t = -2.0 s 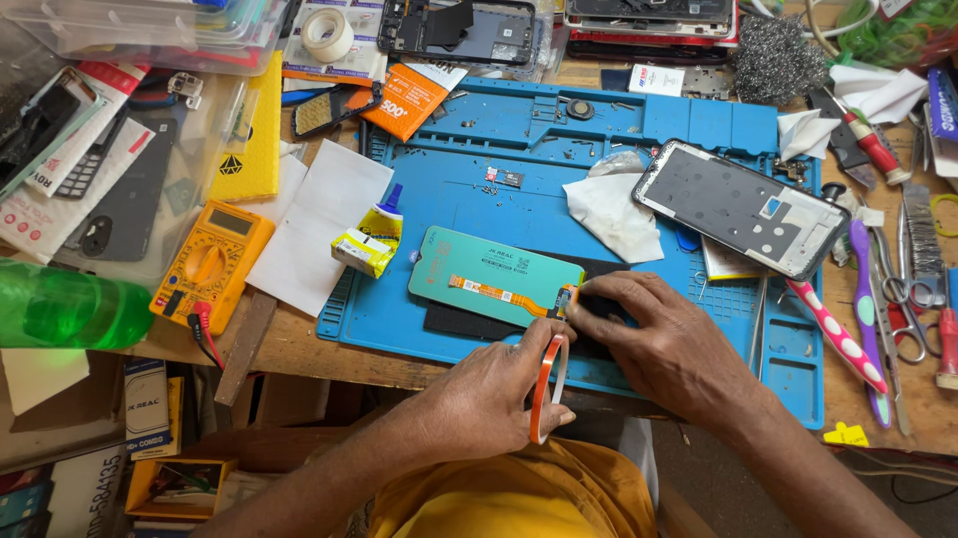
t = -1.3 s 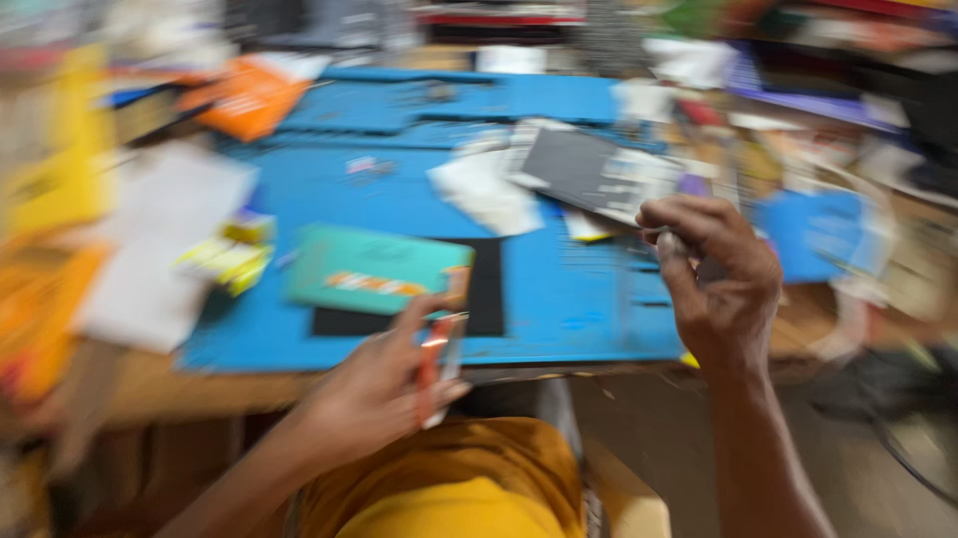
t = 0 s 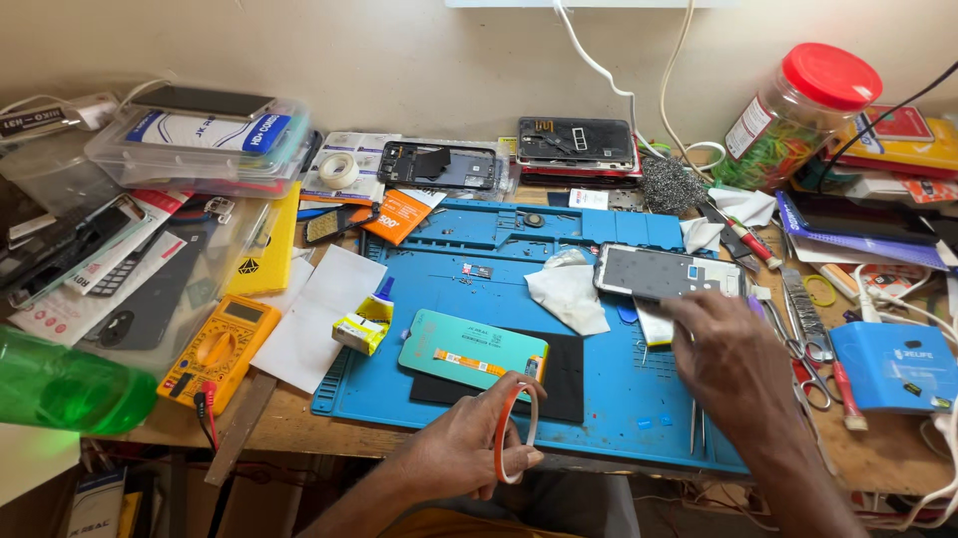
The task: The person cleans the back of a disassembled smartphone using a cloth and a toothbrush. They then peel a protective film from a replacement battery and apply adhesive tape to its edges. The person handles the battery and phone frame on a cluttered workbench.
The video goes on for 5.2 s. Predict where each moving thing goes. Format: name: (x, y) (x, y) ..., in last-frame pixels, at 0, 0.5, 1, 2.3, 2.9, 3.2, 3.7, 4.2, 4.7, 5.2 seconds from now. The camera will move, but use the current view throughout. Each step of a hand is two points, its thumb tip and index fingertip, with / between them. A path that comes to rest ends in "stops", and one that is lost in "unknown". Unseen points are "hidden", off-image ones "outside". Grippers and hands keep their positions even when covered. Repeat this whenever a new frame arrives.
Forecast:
thin roll of red adhesive tape: (516, 430) (518, 429) (516, 436) (507, 414) (506, 415) (503, 416) (504, 415) (504, 420) (523, 431) (501, 441)
small metal scalpel blade: hidden hidden hidden (561, 364) (540, 379) (535, 380) (530, 383) stops
left hand: (538, 460)/(536, 401) (539, 454)/(540, 395) (530, 461)/(525, 405) (532, 430)/(521, 382) (537, 429)/(522, 383) (532, 432)/(519, 384) (534, 431)/(522, 382) (517, 408)/(512, 389) (524, 401)/(522, 392) (509, 407)/(515, 396)
right hand: (675, 333)/(669, 308) (686, 288)/(691, 246) (603, 295)/(591, 280) (584, 374)/(576, 359) (551, 392)/(551, 376) (553, 394)/(548, 385) (547, 402)/(540, 383) (543, 402)/(536, 388) stops

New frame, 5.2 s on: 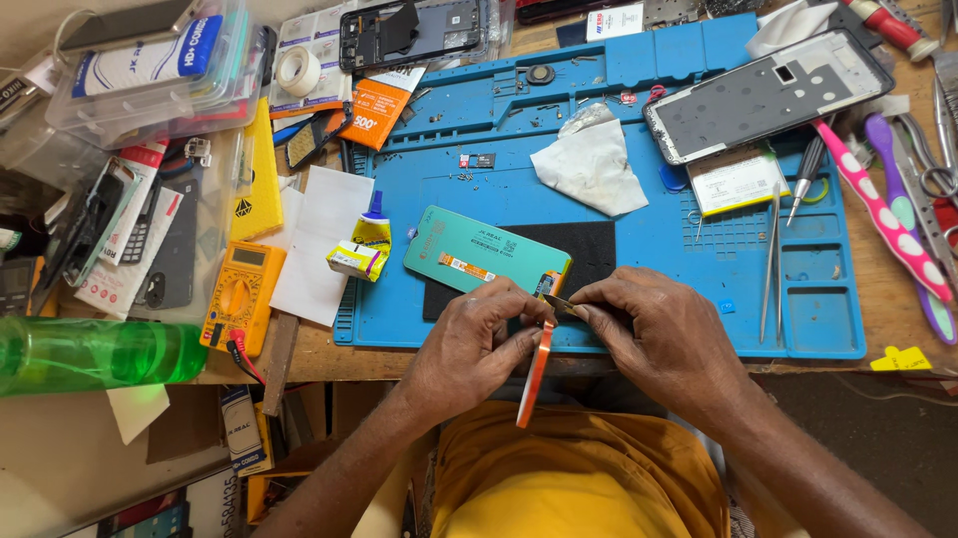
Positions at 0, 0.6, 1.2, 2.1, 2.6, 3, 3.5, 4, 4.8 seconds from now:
green phone display panel with orange flex cable: (486, 259) (514, 247) (521, 243) (491, 241) (484, 244) (479, 246) (479, 243) (485, 245) (495, 244)
thin roll of red adhesive tape: (534, 374) (526, 362) (525, 358) (516, 363) (495, 355) (502, 362) (501, 361) (500, 357) (504, 343)
small metal scalpel blade: (563, 305) (554, 311) (552, 314) (555, 367) (560, 349) (565, 334) (553, 325) (549, 329) (542, 330)
left hand: (541, 335)/(549, 320) (538, 333)/(547, 321) (536, 331)/(545, 324) (532, 333)/(537, 325) (526, 334)/(529, 320) (527, 336)/(522, 319) (530, 335)/(527, 318) (525, 335)/(524, 314) (529, 330)/(529, 308)
right hand: (583, 319)/(580, 308) (578, 331)/(572, 312) (572, 340)/(572, 320) (579, 366)/(576, 347) (586, 374)/(573, 351) (590, 339)/(589, 321) (571, 352)/(569, 328) (566, 354)/(562, 327) (554, 354)/(552, 334)

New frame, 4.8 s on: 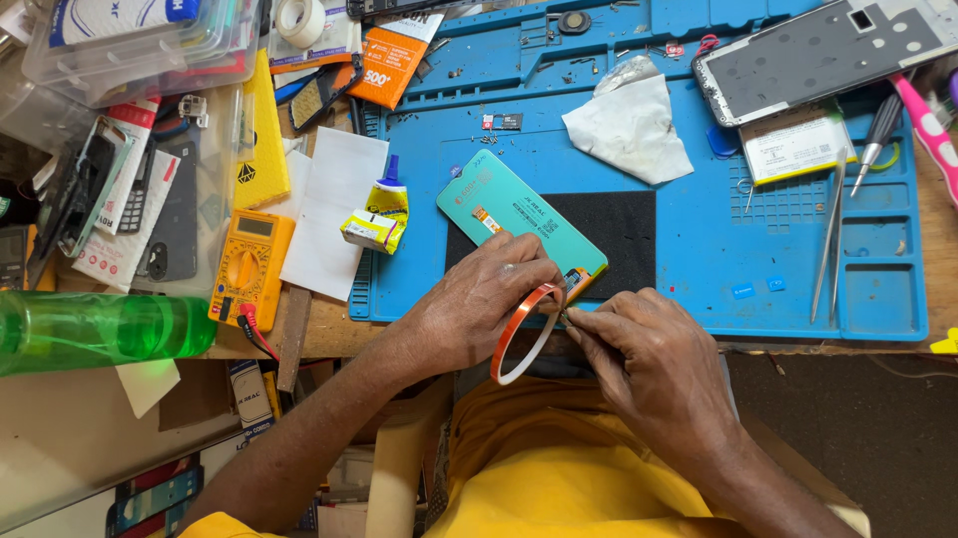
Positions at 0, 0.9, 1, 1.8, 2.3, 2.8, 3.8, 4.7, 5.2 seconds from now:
green phone display panel with orange flex cable: (522, 227) (515, 228) (515, 228) (460, 395) (460, 395) (460, 395) (436, 378) (502, 404) (481, 435)
thin roll of red adhesive tape: (527, 333) (526, 330) (525, 330) (445, 320) (470, 280) (577, 24) (542, 42) stops
small metal scalpel blade: (564, 314) (562, 312) (562, 313) hidden hidden (740, 265) hidden hidden hidden
left hand: (550, 314)/(550, 290) (553, 308)/(550, 286) (551, 307)/(549, 288) (537, 252)/(546, 243) (531, 175)/(527, 156) outside (551, 288)/(548, 206) (594, 338)/(571, 227) (608, 305)/(595, 280)
right hand: (577, 340)/(575, 318) (580, 338)/(573, 315) (579, 338)/(575, 316) (651, 291)/(650, 256) (688, 315)/(718, 256) (763, 301)/(780, 255) (719, 282)/(723, 236) (673, 287)/(697, 208) (692, 305)/(701, 234)

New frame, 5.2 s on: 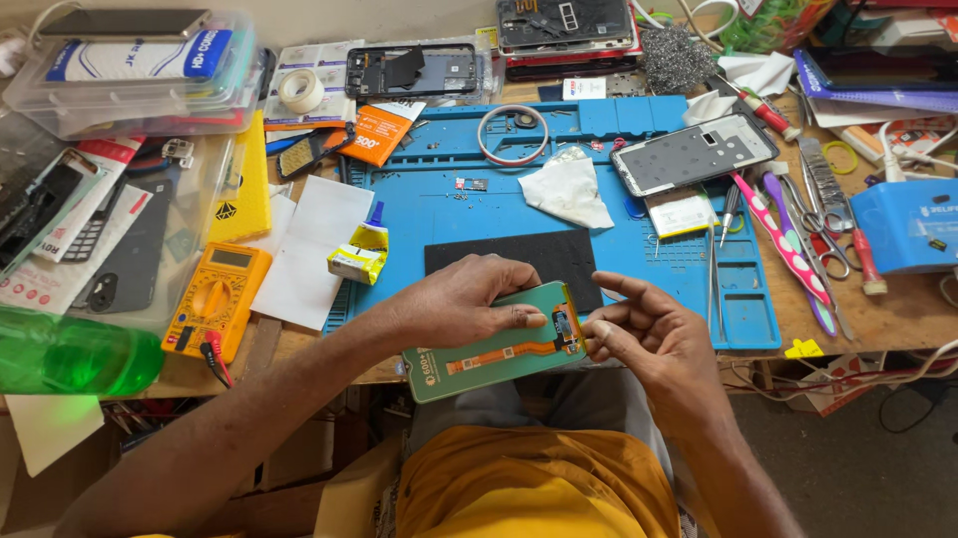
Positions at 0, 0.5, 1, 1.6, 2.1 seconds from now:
left hand: (547, 322)/(533, 311) (547, 331)/(534, 317) (547, 339)/(539, 318) stops
right hand: (602, 329)/(603, 282) (587, 330)/(591, 281) (585, 330)/(588, 276) (586, 316)/(589, 261) (580, 322)/(583, 270)

